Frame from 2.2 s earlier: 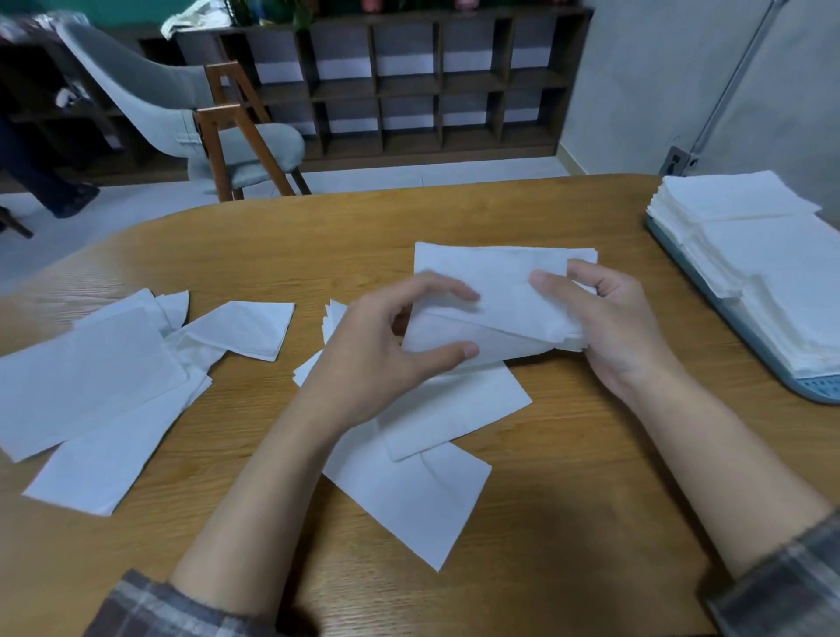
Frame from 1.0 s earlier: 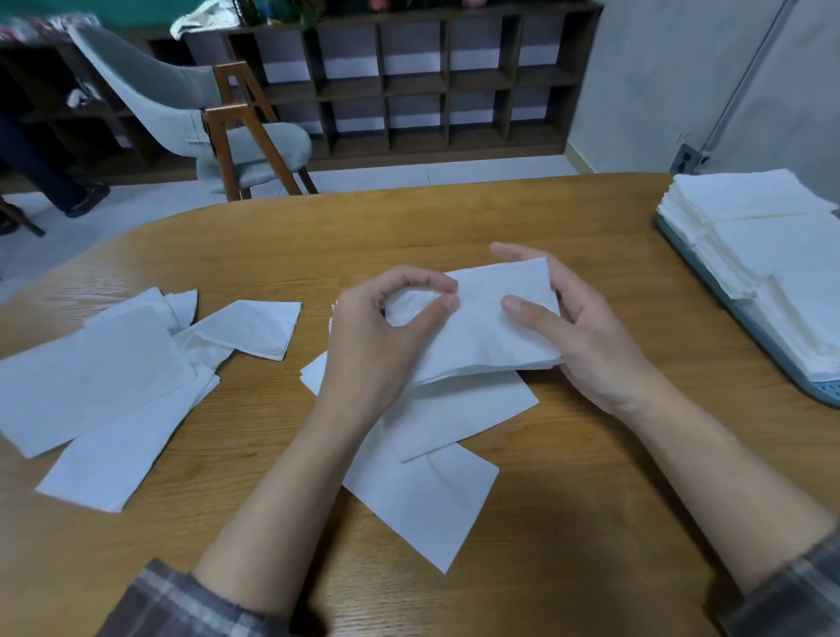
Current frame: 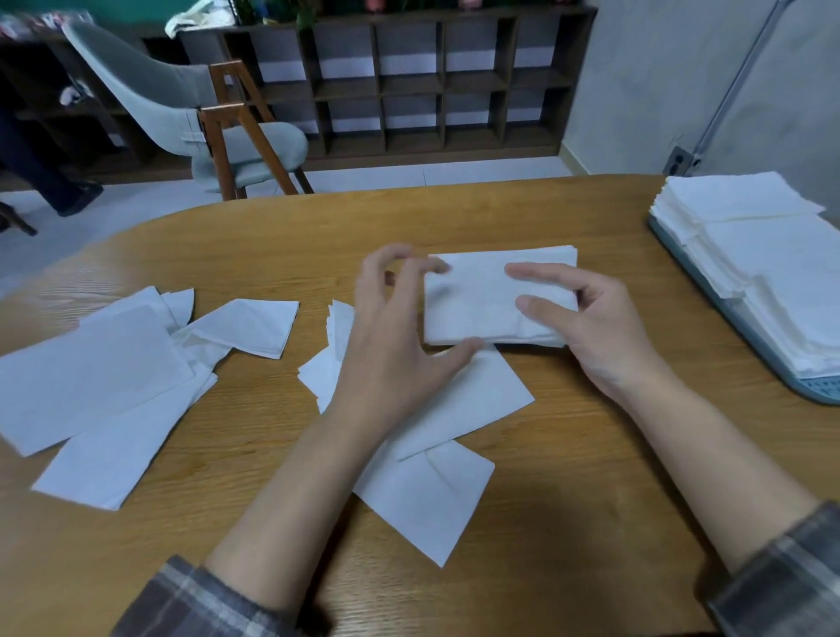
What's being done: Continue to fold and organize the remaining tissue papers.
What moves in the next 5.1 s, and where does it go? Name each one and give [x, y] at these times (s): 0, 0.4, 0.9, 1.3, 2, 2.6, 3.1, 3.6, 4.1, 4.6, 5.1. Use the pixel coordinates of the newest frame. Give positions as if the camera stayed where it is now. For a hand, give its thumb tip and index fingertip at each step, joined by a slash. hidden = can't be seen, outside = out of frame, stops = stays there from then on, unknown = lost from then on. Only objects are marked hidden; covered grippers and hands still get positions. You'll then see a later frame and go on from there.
thick stack of white tissues: [500, 297] [502, 292] [492, 286] [500, 266] [492, 304] [486, 306] [502, 297] [489, 290] [471, 331] [475, 331] [488, 325]
white tissue sheet: [459, 401] [489, 379] [457, 361] [467, 328] hidden hidden hidden hidden hidden hidden hidden
white tissue sheet: hidden hidden [456, 411] [456, 411] [456, 411] [456, 411] [459, 403] [472, 353] [467, 326] hidden hidden
left hand: [482, 344]/[453, 275] [488, 402]/[481, 402] [460, 340]/[460, 359] [455, 307]/[445, 274] [460, 283]/[402, 236] [458, 307]/[410, 244] [472, 362]/[465, 361] [455, 329]/[443, 288] [443, 306]/[445, 305] [446, 313]/[444, 299] [476, 346]/[442, 254]
right hand: [520, 301]/[512, 271] [523, 299]/[510, 274] [514, 307]/[496, 281] [514, 295]/[513, 278] [520, 299]/[535, 211] [508, 314]/[502, 294] [519, 292]/[508, 281] [503, 312]/[497, 299] [501, 309]/[486, 293] [502, 311]/[501, 249] [504, 338]/[510, 241]

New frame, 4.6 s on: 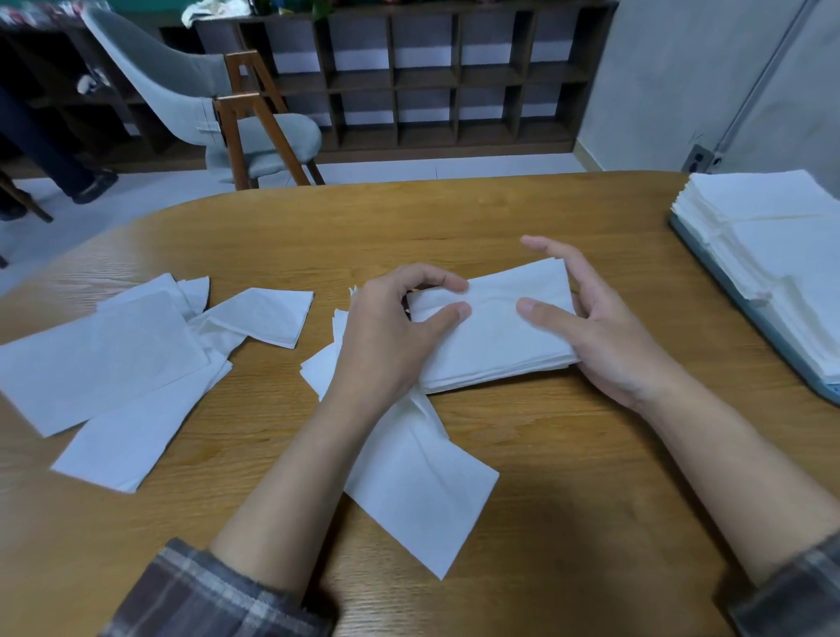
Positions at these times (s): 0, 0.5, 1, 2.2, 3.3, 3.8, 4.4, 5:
thick stack of white tissues: [492, 326] [507, 319] [500, 305] [527, 294] [499, 319] [496, 320] [501, 310] [501, 304]
white tissue sheet: hidden [442, 403] [442, 403] [450, 388] [494, 309] [495, 315] hidden hidden
left hand: [463, 307]/[462, 292] [493, 340]/[460, 247] [464, 290]/[433, 235] [468, 359]/[478, 354] [464, 296]/[446, 270] [468, 302]/[442, 241] [489, 310]/[450, 241] [446, 284]/[455, 261]
right hand: [521, 306]/[521, 242] [522, 333]/[531, 234] [525, 290]/[574, 205] [544, 294]/[534, 260] [530, 306]/[512, 289] [519, 298]/[507, 264] [509, 308]/[542, 217] [520, 321]/[511, 288]

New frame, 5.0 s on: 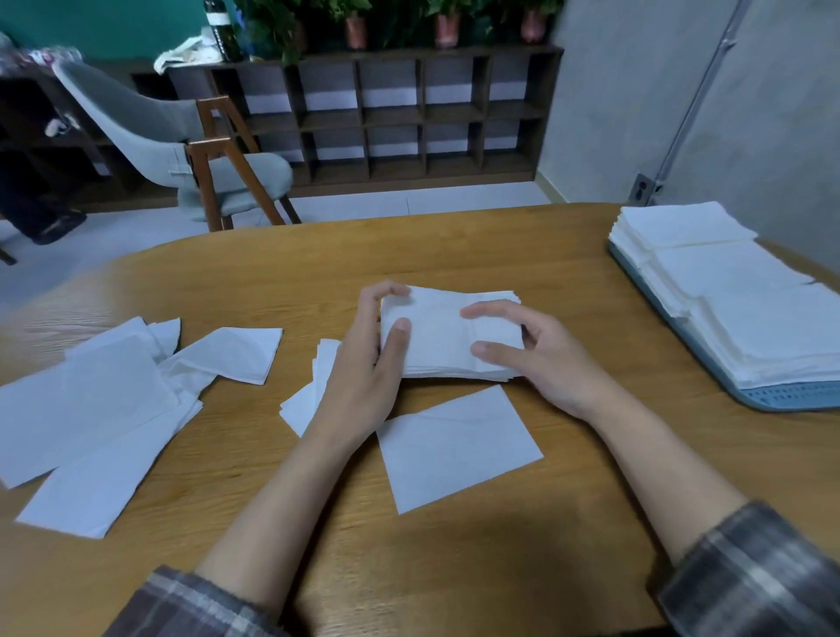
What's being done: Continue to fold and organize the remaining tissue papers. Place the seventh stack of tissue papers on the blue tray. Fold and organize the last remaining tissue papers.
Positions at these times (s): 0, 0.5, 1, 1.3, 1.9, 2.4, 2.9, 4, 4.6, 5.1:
thick stack of white tissues: [449, 334] [520, 296] [710, 239] [723, 256] [699, 249] stops
white tissue, growing into a thin stack: [457, 445] [457, 445] [457, 445] [457, 445] [457, 445] [457, 445] [457, 445] [448, 314] [430, 315] [438, 318]
white tissue sheet: [323, 374] [323, 374] [323, 374] [323, 374] [323, 374] [323, 374] hidden [336, 392] [366, 385] [387, 394]
left hand: [403, 316]/[410, 296] [493, 286]/[498, 258] [692, 242]/[683, 214] [711, 249]/[702, 229] [713, 272]/[695, 237] [697, 263]/[683, 202] [465, 391]/[464, 362] [351, 364]/[356, 338] [352, 360]/[375, 361] [378, 310]/[357, 354]
right hand: [473, 347]/[463, 317] [559, 293]/[561, 257] [776, 236]/[783, 195] [781, 251]/[778, 221] [746, 264]/[732, 232] [725, 255]/[717, 208] [501, 359]/[493, 313] [451, 314]/[434, 310] [424, 330]/[416, 312] [399, 348]/[403, 342]

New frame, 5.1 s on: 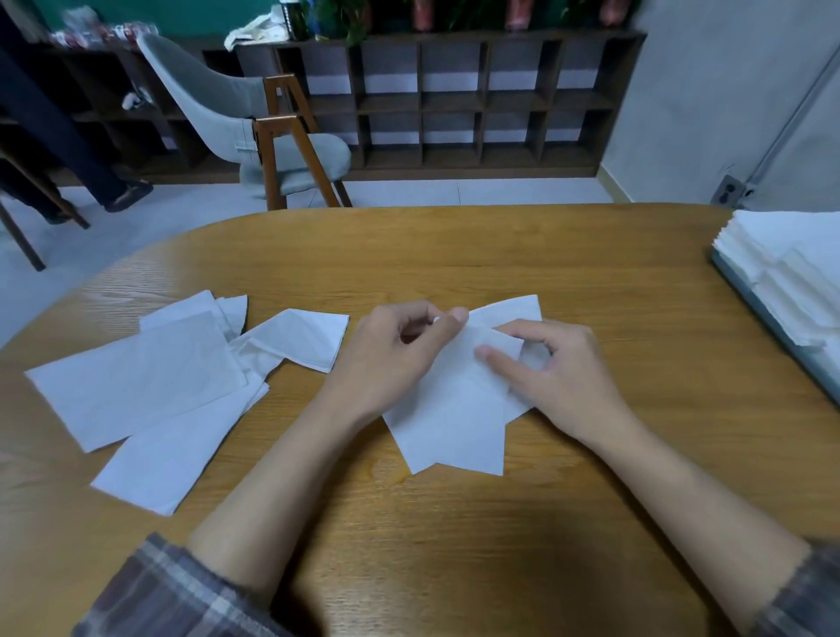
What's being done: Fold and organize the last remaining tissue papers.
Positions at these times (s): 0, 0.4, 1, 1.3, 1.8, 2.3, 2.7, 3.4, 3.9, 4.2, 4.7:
white tissue, growing into a thin stack: [505, 319] [526, 325] [481, 351] [485, 347] [529, 316] [506, 327] [477, 370] [465, 362] [520, 320] [549, 298] [526, 288]
white tissue sheet: [462, 401] [470, 344] [478, 346] [487, 342] hidden hidden hidden hidden hidden hidden hidden
white tissue sheet: [417, 440] [417, 440] [417, 440] [417, 440] [466, 411] [473, 385] [474, 371] hidden hidden hidden hidden
creased white tissue: [299, 339] [299, 339] [299, 339] [299, 339] [299, 339] [299, 339] [299, 339] [303, 336] [411, 334] [502, 357] [508, 340]
white tissue sheet: [136, 380] [136, 380] [136, 380] [136, 380] [136, 380] [136, 380] [136, 380] [108, 400] [259, 378] [345, 351] [351, 343]
white tissue sheet: [175, 449] [175, 449] [175, 449] [175, 449] [175, 449] [175, 449] [175, 449] [117, 471] [238, 426] [314, 400] [463, 433]
white tissue sheet: [185, 307] [185, 307] [185, 307] [185, 307] [185, 307] [185, 307] [185, 307] [167, 320] [323, 293] [437, 291] [428, 283]
white tissue sheets: [234, 311] [234, 311] [234, 311] [234, 311] [234, 311] [234, 311] [234, 311] [220, 314] [367, 296] [469, 307] hidden
left hand: [465, 309]/[434, 354] [465, 331]/[454, 306] [483, 327]/[468, 295] [470, 335]/[460, 305] [479, 394]/[469, 318] [482, 368]/[481, 308] [467, 345]/[458, 295] [277, 345]/[242, 318] [377, 350]/[362, 316] [465, 367]/[458, 322] [497, 322]/[499, 331]
right hand: [478, 351]/[482, 345] [510, 324]/[504, 320] [502, 337]/[495, 342] [507, 332]/[513, 292] [556, 311]/[536, 302] [509, 332]/[497, 339] [492, 356]/[488, 323] [490, 362]/[470, 375] [548, 320]/[524, 321] [594, 301]/[565, 293] [548, 297]/[527, 307]

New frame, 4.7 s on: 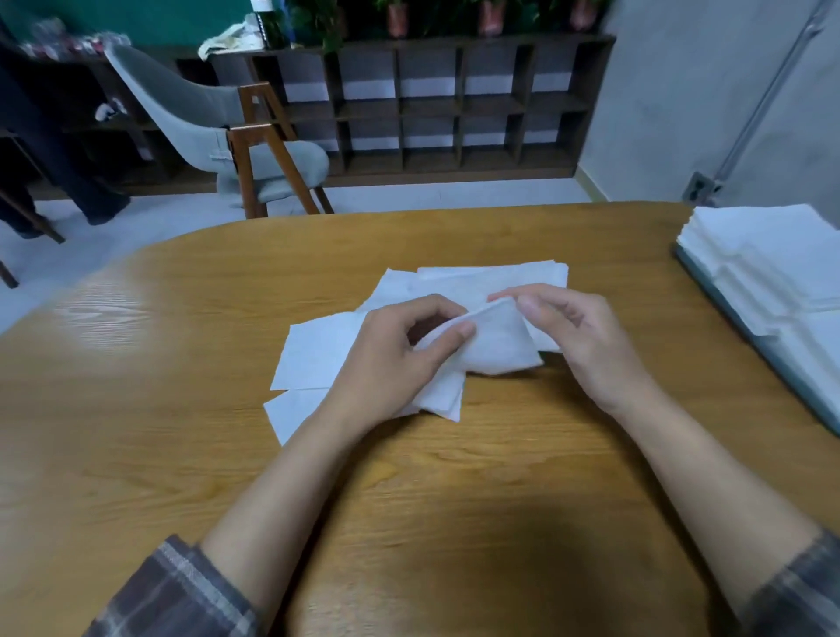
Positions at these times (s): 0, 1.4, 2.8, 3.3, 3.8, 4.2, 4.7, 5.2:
white tissue, growing into a thin stack: [499, 289] [483, 331] [500, 287] [458, 345] [466, 337] [477, 317] [511, 296] [481, 335]
white tissue sheet: [328, 351] [328, 351] [447, 365] [456, 341] [464, 337] hidden hidden hidden
white tissue sheet: [308, 410] [308, 410] [308, 410] [308, 410] [308, 410] [308, 410] [442, 430] [468, 349]
left hand: [464, 325]/[467, 333] [455, 329]/[435, 279] [459, 355]/[445, 349] [446, 322]/[434, 295] [453, 316]/[433, 272] [455, 328]/[418, 261] [477, 405]/[471, 400] [459, 333]/[457, 339]
right hand: [511, 298]/[492, 309] [498, 331]/[488, 325] [505, 304]/[497, 294] [472, 341]/[464, 306] [484, 329]/[495, 260] [501, 323]/[495, 300] [531, 302]/[523, 284] [499, 309]/[498, 346]

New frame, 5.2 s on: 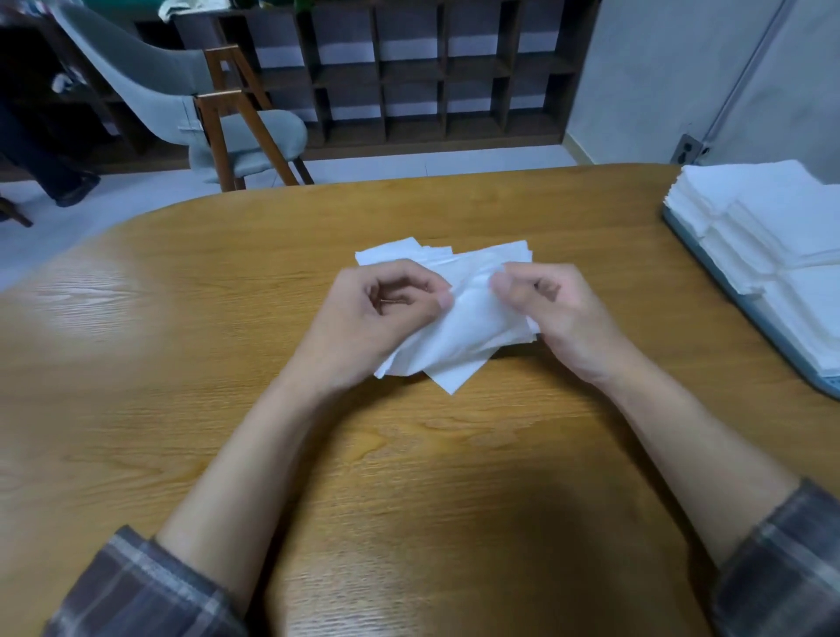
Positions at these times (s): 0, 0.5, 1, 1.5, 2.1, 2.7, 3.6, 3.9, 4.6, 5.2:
white tissue, growing into a thin stack: [466, 302] [457, 315] [458, 311] [461, 295] [489, 260] [484, 264] [460, 298] [465, 285] [516, 254] [495, 250]
white tissue sheet: [457, 370] [457, 370] [457, 370] [457, 370] [463, 343] [460, 300] [458, 298] hidden hidden hidden
white tissue sheets: [400, 253] [400, 253] [400, 253] [400, 253] [400, 253] [400, 253] [400, 253] [400, 253] [443, 329] [449, 340]
left hand: [443, 302]/[442, 308] [438, 302]/[425, 263] [438, 297]/[432, 270] [436, 289]/[408, 239] [457, 363]/[453, 362] [474, 311]/[448, 282] [438, 287]/[415, 235] [432, 283]/[406, 235] [462, 349]/[446, 316] [432, 330]/[437, 328]
right hand: [483, 274]/[484, 313] [477, 298]/[465, 283] [477, 293]/[471, 279] [482, 297]/[473, 284] [518, 287]/[492, 257] [487, 286]/[488, 288] [480, 293]/[482, 234] [487, 282]/[497, 225] [531, 267]/[516, 246] [507, 281]/[490, 244]

